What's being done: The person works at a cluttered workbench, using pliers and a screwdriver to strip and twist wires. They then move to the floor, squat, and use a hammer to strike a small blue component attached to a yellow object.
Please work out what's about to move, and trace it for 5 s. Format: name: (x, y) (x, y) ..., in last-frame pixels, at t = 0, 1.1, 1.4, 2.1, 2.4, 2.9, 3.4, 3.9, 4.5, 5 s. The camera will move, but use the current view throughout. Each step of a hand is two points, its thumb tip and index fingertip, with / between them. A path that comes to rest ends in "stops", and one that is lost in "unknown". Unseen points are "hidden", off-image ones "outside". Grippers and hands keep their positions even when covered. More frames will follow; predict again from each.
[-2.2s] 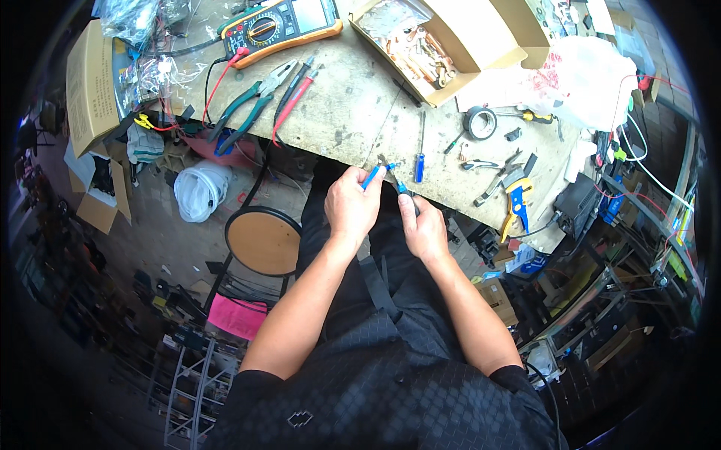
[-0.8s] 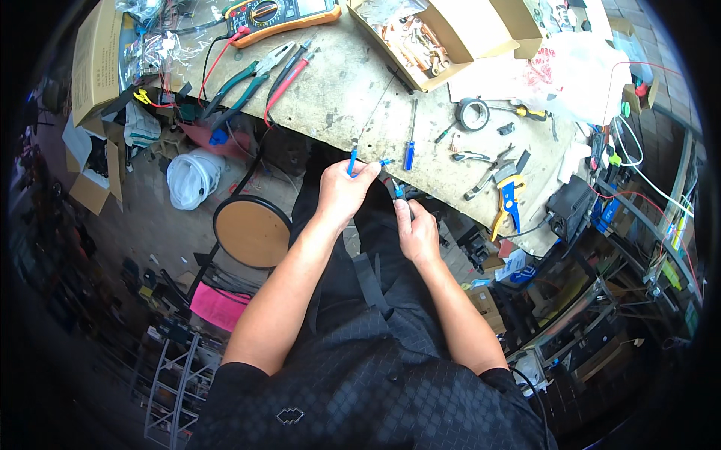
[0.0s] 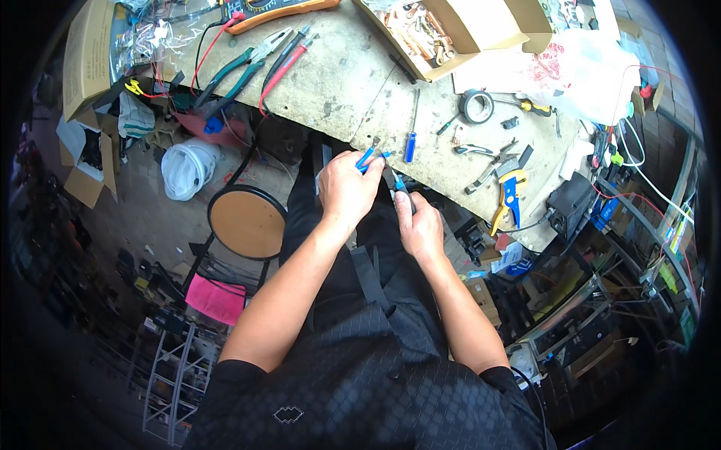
blue wires attached to black module: (364, 162) (367, 168) (366, 169) (352, 172) (343, 179) (333, 255) (302, 309) (297, 307) (315, 327) (287, 320)
blue and black utility knife: (402, 191) (412, 198) (410, 198) (455, 178) (504, 153) (502, 162) stops
left hand: (380, 161)/(372, 167) (384, 166)/(377, 170) (384, 168)/(377, 171) (374, 169)/(370, 171) (367, 181)/(362, 181) (365, 275)/(361, 270) (347, 324)/(349, 310) (341, 312)/(340, 300) (341, 340)/(328, 334) (317, 339)/(303, 327)
right hand: (398, 196)/(407, 209) (407, 202)/(417, 216) (405, 202)/(415, 217) (447, 185)/(449, 188) (491, 167)/(510, 160) (383, 283)/(384, 263) (395, 311)/(372, 334) (389, 320)/(358, 337) (379, 351)/(375, 330) (330, 348)/(350, 333)

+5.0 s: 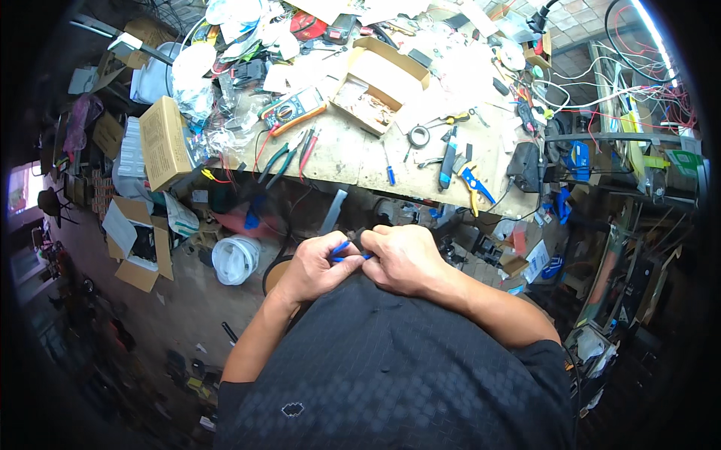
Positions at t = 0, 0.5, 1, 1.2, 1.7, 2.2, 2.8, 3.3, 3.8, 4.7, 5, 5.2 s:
blue wires attached to black module: (340, 251) (295, 255) (299, 243) (297, 246) (301, 239) (312, 242) (327, 258) (343, 277) (328, 275) (243, 265) (273, 246) (300, 240)
left hand: (360, 262)/(350, 258) (315, 261)/(306, 261) (309, 252)/(306, 239) (306, 253)/(303, 243) (308, 246)/(309, 234) (319, 246)/(323, 243) (341, 264)/(338, 256) (357, 279)/(355, 273) (349, 277)/(347, 272) (260, 263)/(266, 268) (270, 248)/(278, 255) (301, 245)/(304, 252)
right hand: (368, 262)/(378, 253) (376, 259)/(382, 258) (335, 253)/(331, 233) (325, 255)/(326, 245) (329, 244)/(326, 241) (337, 240)/(332, 239) (361, 263)/(360, 251) (370, 278)/(379, 269) (399, 254)/(395, 242) (451, 215)/(453, 224) (436, 238)/(440, 230) (434, 214)/(439, 215)

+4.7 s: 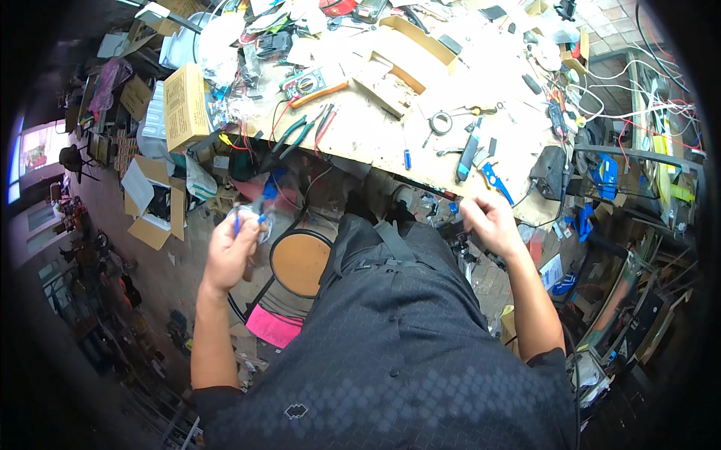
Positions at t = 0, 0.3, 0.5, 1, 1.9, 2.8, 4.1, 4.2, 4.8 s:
blue wires attached to black module: (239, 225) (272, 211) (301, 210) (301, 205) (306, 194) (356, 175) (377, 165) (378, 166) (379, 192)
blue and black utility knife: (469, 154) (469, 154) (469, 154) (484, 146) (482, 138) stops
copper ring terminal: hidden hidden hidden hidden hidden hidden (395, 158) (396, 160) (389, 184)
left hand: (256, 225)/(261, 232) (268, 212)/(276, 221) (301, 215)/(304, 222) (301, 213)/(306, 216) (305, 197)/(321, 197) (351, 172)/(358, 175) (368, 168)/(373, 163) (369, 169)/(374, 165) (372, 188)/(376, 193)
right hand: (463, 207)/(464, 217) (448, 232)/(453, 225) (449, 206)/(455, 209) (471, 166)/(490, 167) (425, 169)/(427, 167) (357, 182)/(361, 178) (409, 169)/(403, 163) (409, 168)/(403, 163) (401, 175)/(392, 173)

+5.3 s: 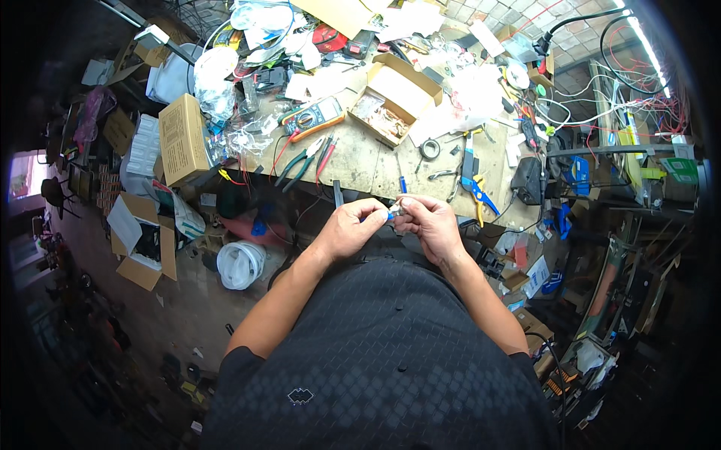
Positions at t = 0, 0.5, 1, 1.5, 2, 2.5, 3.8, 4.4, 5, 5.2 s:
blue wires attached to black module: (389, 217) (386, 213) (386, 211) (386, 217) (375, 220) (382, 220) (390, 218) (392, 226) (389, 235) (399, 228)
copper ring terminal: (397, 208) (396, 205) (397, 204) (396, 211) (395, 217) (392, 221) (404, 215) (399, 223) (404, 223) (405, 223)
right hand: (406, 200)/(397, 199) (408, 197)/(397, 196) (407, 199)/(397, 198) (399, 211)/(395, 205) (398, 211)/(395, 211) (395, 216)/(392, 212) (412, 210)/(404, 204) (403, 217)/(396, 220) (405, 220)/(398, 224) (410, 217)/(404, 221)

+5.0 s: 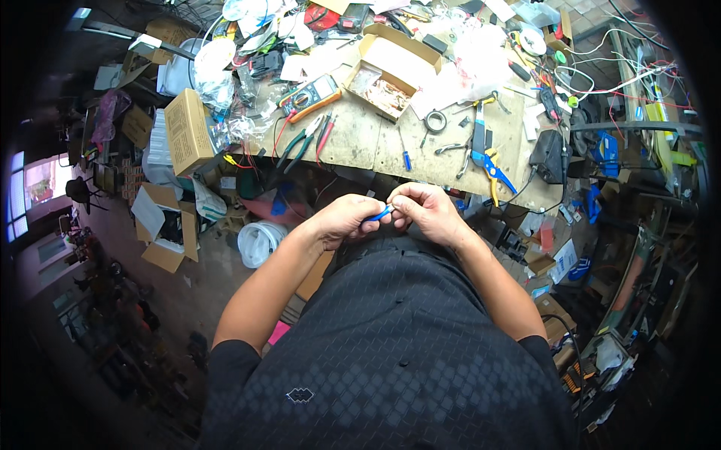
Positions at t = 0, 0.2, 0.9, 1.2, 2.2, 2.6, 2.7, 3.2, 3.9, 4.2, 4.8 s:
blue wires attached to black module: (380, 215) (391, 208) (371, 216) (371, 217) (382, 220) (378, 218) (379, 219) (371, 218) (345, 207) (328, 209) (281, 215)
copper ring terminal: (396, 202) (398, 202) (392, 209) (391, 211) (394, 218) (398, 213) (402, 211) (388, 213) (367, 196) (346, 195) (293, 193)
left hand: (383, 206)/(386, 220) (390, 204)/(389, 204) (386, 217)/(383, 213) (386, 218)/(381, 217) (388, 225)/(390, 223) (392, 221)/(395, 217) (393, 220)/(395, 216) (387, 219)/(390, 214) (359, 206)/(362, 203) (339, 205)/(341, 204) (288, 207)/(291, 204)
right hand: (396, 200)/(390, 204) (402, 196)/(397, 200) (398, 202)/(393, 207) (397, 205)/(391, 210) (399, 209)/(392, 214) (402, 204)/(395, 207) (403, 203)/(396, 206) (395, 207)/(389, 210) (463, 176)/(466, 180) (436, 161)/(441, 161) (300, 161)/(305, 173)

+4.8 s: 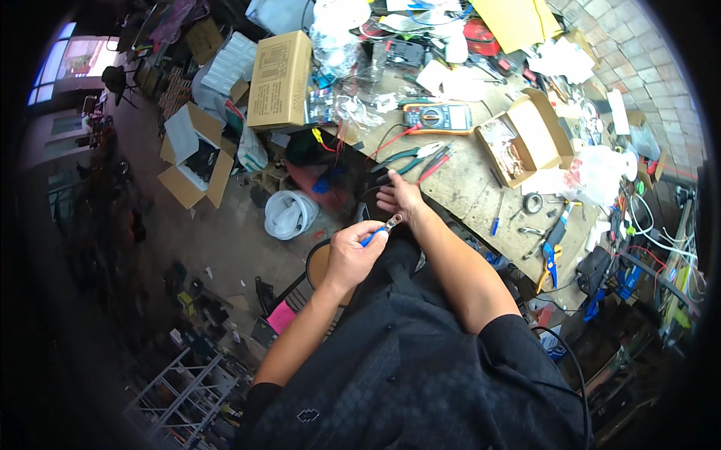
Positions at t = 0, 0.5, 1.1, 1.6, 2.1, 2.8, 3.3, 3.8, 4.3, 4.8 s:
blue wires attached to black module: (372, 237) (364, 224) (446, 214) (454, 231) (448, 241) (450, 242) (447, 241) (444, 240) (451, 237) (467, 243)
green-handled pliers: (406, 160) (425, 182) (481, 257) (486, 272) (483, 277) (484, 278) (480, 275) (477, 272) (479, 265) (487, 273)
copper ring terminal: (394, 220) (387, 208) (464, 210) (472, 227) (467, 233) (469, 233) (465, 232) (461, 231) (467, 228) (480, 236)
left hand: (385, 233)/(386, 230) (378, 220)/(380, 217) (454, 221)/(457, 219) (466, 234)/(467, 236) (462, 239)/(462, 245) (463, 238)/(462, 246) (459, 236)/(459, 245) (456, 237)/(454, 244) (463, 235)/(459, 242) (478, 243)/(475, 248)
right hand: (390, 170)/(386, 181) (433, 201)/(429, 208) (463, 298)/(467, 299) (472, 308)/(471, 305) (474, 312)/(465, 303) (473, 313)/(463, 303) (471, 309)/(461, 297) (470, 304)/(461, 280) (468, 298)/(474, 262) (472, 301)/(478, 273)

